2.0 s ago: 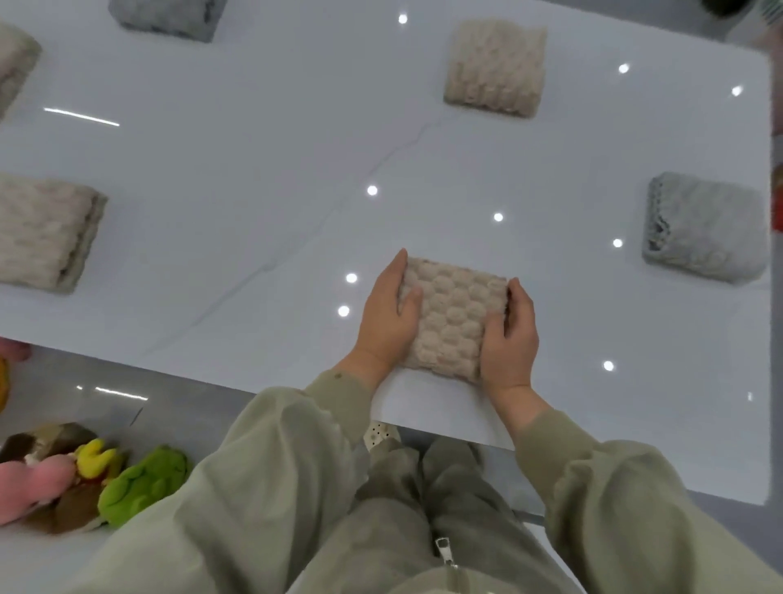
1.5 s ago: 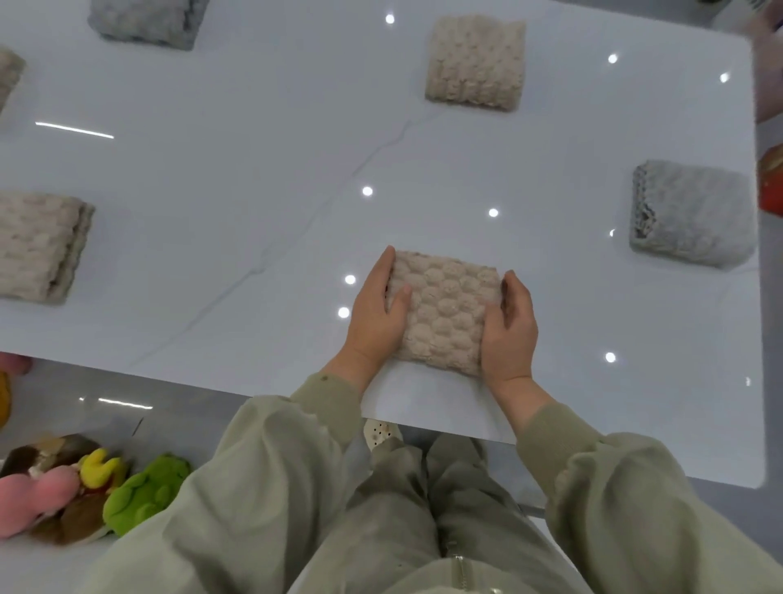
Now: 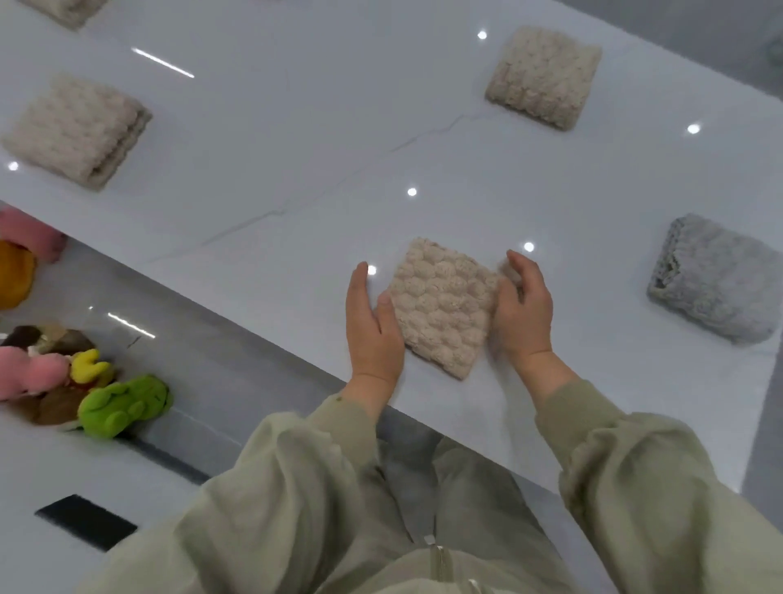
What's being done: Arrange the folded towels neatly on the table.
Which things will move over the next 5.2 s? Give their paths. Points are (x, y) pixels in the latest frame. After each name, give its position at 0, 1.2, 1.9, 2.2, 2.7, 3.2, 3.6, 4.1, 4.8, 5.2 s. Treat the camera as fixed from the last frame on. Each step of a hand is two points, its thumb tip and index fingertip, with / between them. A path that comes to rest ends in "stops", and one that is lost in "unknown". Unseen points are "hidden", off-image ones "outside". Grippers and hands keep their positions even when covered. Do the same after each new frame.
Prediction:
left hand: (380, 292)/(363, 265) (423, 326)/(373, 324) (260, 316)/(217, 266) (140, 305)/(105, 243) (82, 185)/(63, 129) (19, 82)/(49, 55) (6, 78)/(32, 57) (45, 85)/(76, 67) stops
right hand: (501, 275)/(505, 252) (435, 253)/(409, 241) (298, 287)/(296, 239) (193, 272)/(213, 225) (144, 179)/(173, 148) (119, 111)/(160, 99) (102, 122)/(132, 109) (123, 129)/(152, 114) (132, 127)/(162, 112) (129, 119)/(162, 105)

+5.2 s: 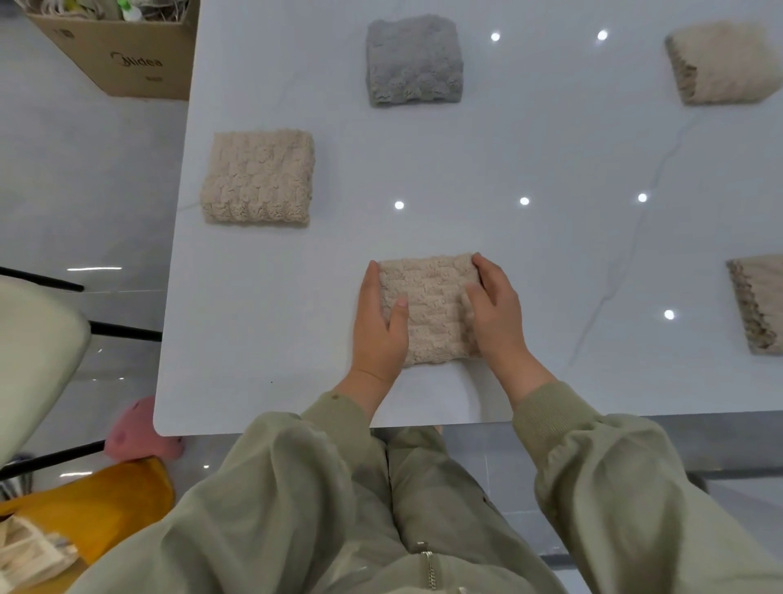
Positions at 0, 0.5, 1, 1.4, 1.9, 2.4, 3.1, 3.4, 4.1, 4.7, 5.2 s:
beige folded towel: (428, 309) (431, 309) (410, 312) (410, 312) (410, 312) (431, 306) (449, 318) stops
left hand: (401, 294)/(374, 262) (401, 292)/(378, 255) (389, 278)/(418, 229) (395, 322)/(444, 292) (422, 255)/(450, 230) (448, 279)/(478, 262) (465, 286)/(496, 266) (462, 284)/(492, 266) (458, 287)/(494, 268) (383, 249)/(439, 241) (277, 138)/(316, 116)
right hand: (468, 282)/(474, 254) (477, 281)/(478, 255) (441, 293)/(483, 274) (421, 361)/(474, 366) (439, 361)/(479, 376) (454, 346)/(494, 361) (469, 351)/(507, 366) (468, 341)/(507, 356) (460, 335)/(505, 353) (388, 307)/(435, 333) (266, 235)/(313, 255)

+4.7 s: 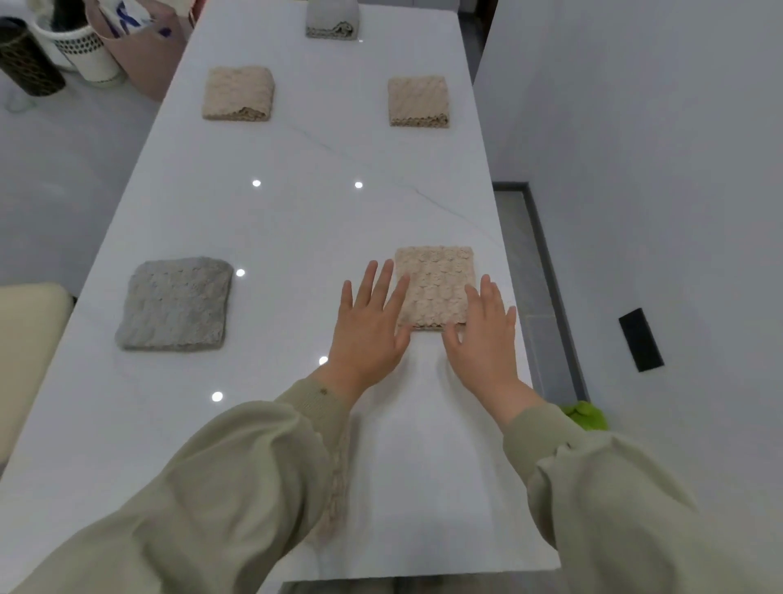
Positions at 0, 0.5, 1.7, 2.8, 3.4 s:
beige folded towel: (335, 484) (335, 484) (308, 485) (306, 477) (311, 479)
left hand: (407, 316)/(400, 274) (286, 418)/(268, 374) (278, 471)/(265, 428) (318, 397)/(339, 383) (339, 418)/(364, 408)
right hand: (450, 318)/(469, 284) (388, 427)/(405, 382) (337, 472)/(361, 431) (385, 481)/(409, 462) (334, 527)/(376, 537)

